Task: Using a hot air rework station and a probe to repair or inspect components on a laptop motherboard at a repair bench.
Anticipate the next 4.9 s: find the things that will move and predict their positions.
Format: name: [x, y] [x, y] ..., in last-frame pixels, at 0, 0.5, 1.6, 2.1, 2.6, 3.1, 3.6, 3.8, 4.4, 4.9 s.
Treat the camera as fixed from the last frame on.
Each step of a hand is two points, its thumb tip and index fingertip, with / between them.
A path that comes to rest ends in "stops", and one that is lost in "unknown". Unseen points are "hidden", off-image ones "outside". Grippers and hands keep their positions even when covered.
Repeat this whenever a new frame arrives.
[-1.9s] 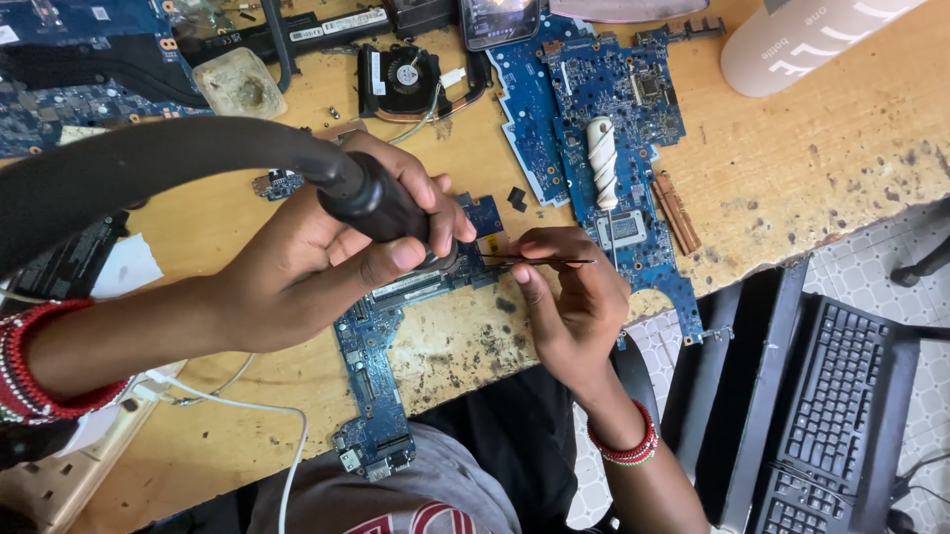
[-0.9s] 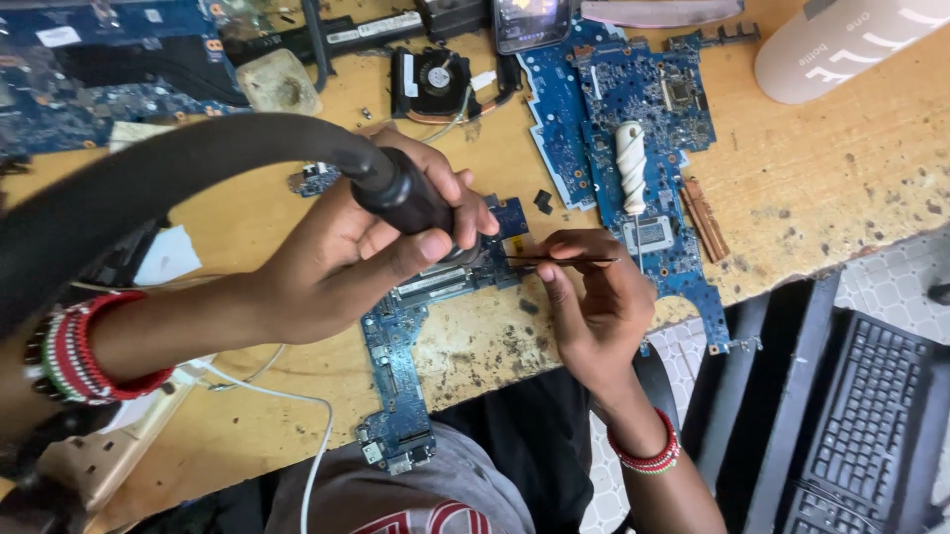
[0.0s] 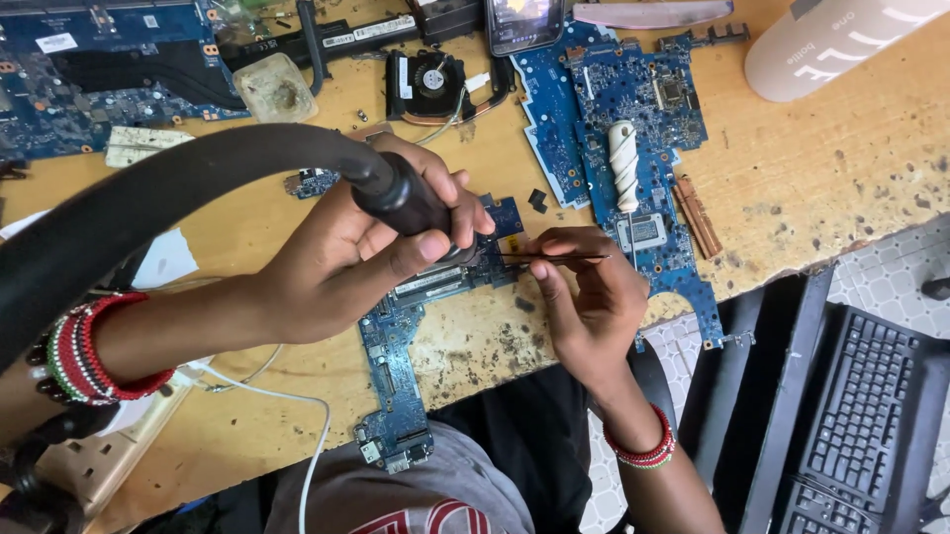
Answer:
black hot air gun with hose: [404, 199] [405, 198] [404, 199] [404, 196] [406, 198] [407, 197] [408, 197] [409, 196] [408, 194] [385, 171]
left hand: [440, 245]/[446, 207] [440, 246]/[446, 208] [438, 246]/[448, 207] [438, 241]/[444, 202] [440, 246]/[451, 210] [442, 246]/[448, 209] [443, 246]/[454, 211] [444, 243]/[454, 204] [451, 226]/[462, 155] [447, 187]/[464, 236]
right hand: [539, 261]/[544, 250] [542, 262]/[548, 255] [540, 265]/[550, 260] [545, 266]/[552, 262] [533, 264]/[541, 261] [528, 269]/[535, 267] [526, 273]/[530, 268] [527, 270]/[531, 267] [526, 270]/[533, 269] [522, 264]/[532, 259]

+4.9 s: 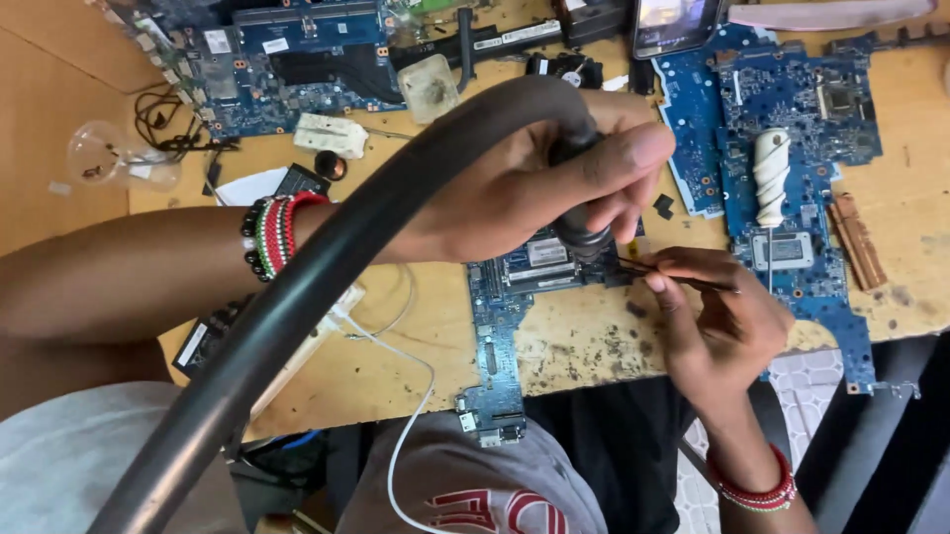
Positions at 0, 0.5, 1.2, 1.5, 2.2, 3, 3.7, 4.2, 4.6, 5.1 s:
black hot air gun with hose: [574, 157] [596, 157] [603, 168] [580, 153] [642, 157] [645, 130] [644, 129] [651, 132] [605, 105] [560, 115]
thin black tweezers: [677, 277] [680, 280] [677, 275] [686, 268] [691, 264] [693, 262] [668, 265] stops
left hand: [652, 171]/[625, 226] [685, 182]/[624, 245] [670, 187]/[610, 241] [660, 165]/[590, 227] [705, 206]/[622, 246] [688, 175]/[607, 217] [684, 172]/[606, 210] [687, 177]/[608, 214] [668, 134]/[584, 184] [627, 141]/[565, 197]
right hand: [653, 270]/[663, 266] [650, 275]/[657, 275] [662, 271]/[665, 269] [670, 266]/[677, 265] [676, 261]/[678, 260] [677, 259]/[684, 259] [652, 264]/[655, 263] [656, 261]/[661, 261] [656, 258]/[660, 259] [646, 258]/[656, 262]

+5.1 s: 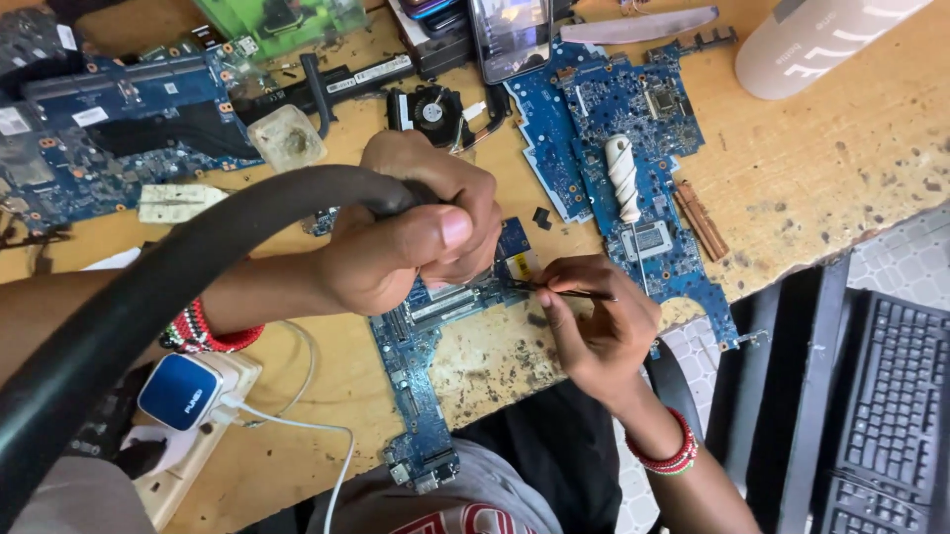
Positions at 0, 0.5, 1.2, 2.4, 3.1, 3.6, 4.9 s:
black hot air gun with hose: [408, 199] [402, 212] [410, 213] [411, 217] stops
thin black tweezers: [557, 291] [563, 293] [567, 295] [568, 295] [565, 294] [567, 298] [511, 336]
left hand: [475, 224]/[437, 270] [473, 228]/[437, 275] [483, 235]/[446, 276] [484, 237]/[448, 278] [488, 236]/[453, 281] [493, 235]/[458, 280] [490, 245]/[461, 282]
right hand: [538, 290]/[548, 290] [545, 290]/[553, 291] [549, 290]/[555, 292] [550, 293]/[556, 291] [548, 293]/[554, 291] [550, 297]/[559, 295] [517, 347]/[528, 359]

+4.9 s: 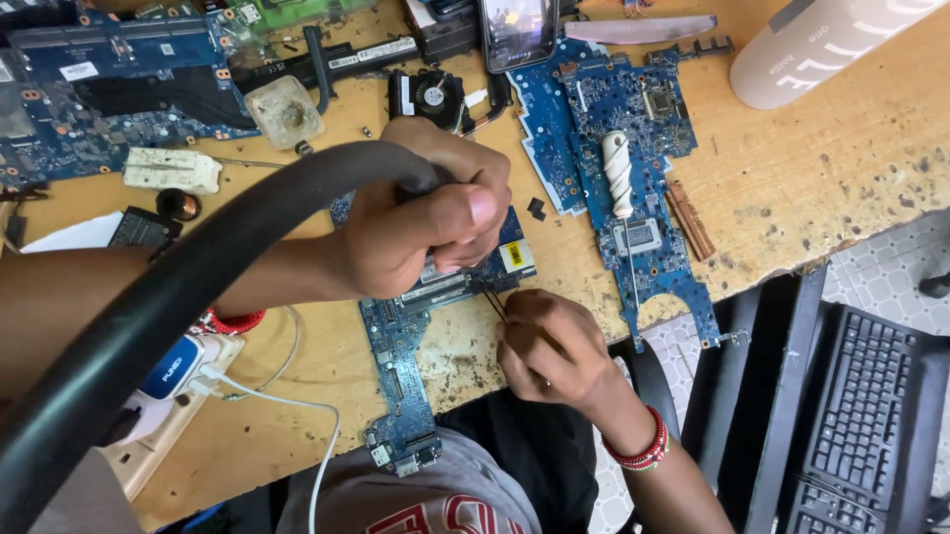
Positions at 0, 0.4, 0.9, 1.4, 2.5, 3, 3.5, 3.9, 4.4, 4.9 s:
thin black tweezers: [503, 314] [502, 311] [502, 312] [503, 310] [554, 286] [560, 306] [537, 328] [530, 328] [524, 325] [523, 326]
right hand: [509, 325]/[519, 338] [512, 323]/[513, 331] [512, 324]/[511, 329] [515, 323]/[516, 331] [545, 287]/[552, 296] [551, 301]/[539, 281] [518, 315]/[516, 317] [515, 311]/[507, 315] [510, 314]/[510, 315] [511, 317]/[510, 317]

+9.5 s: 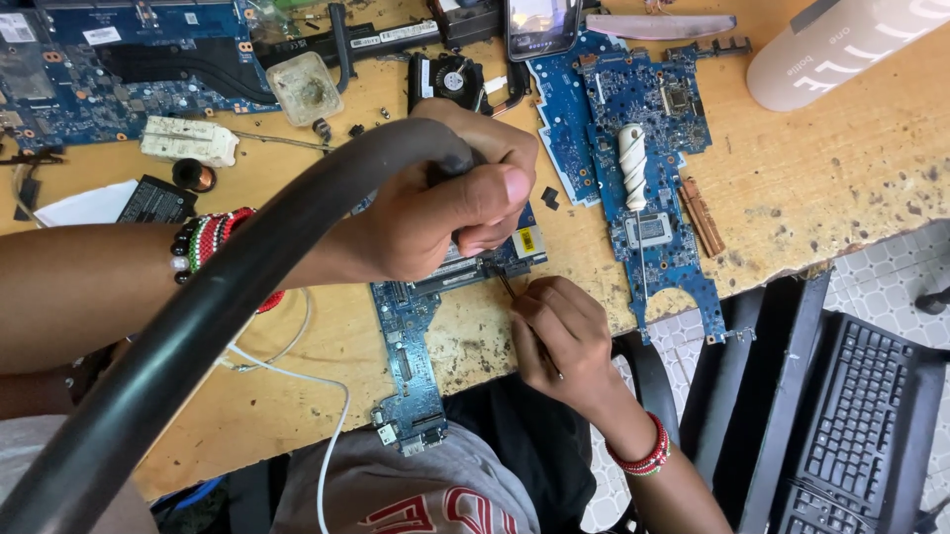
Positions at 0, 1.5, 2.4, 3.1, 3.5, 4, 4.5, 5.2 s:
left hand: [528, 186]/[481, 231] [525, 180]/[483, 229] [528, 181]/[482, 228] [523, 180]/[480, 229] [527, 174]/[484, 232] [524, 160]/[485, 224] [526, 179]/[483, 225] [523, 178]/[482, 226]

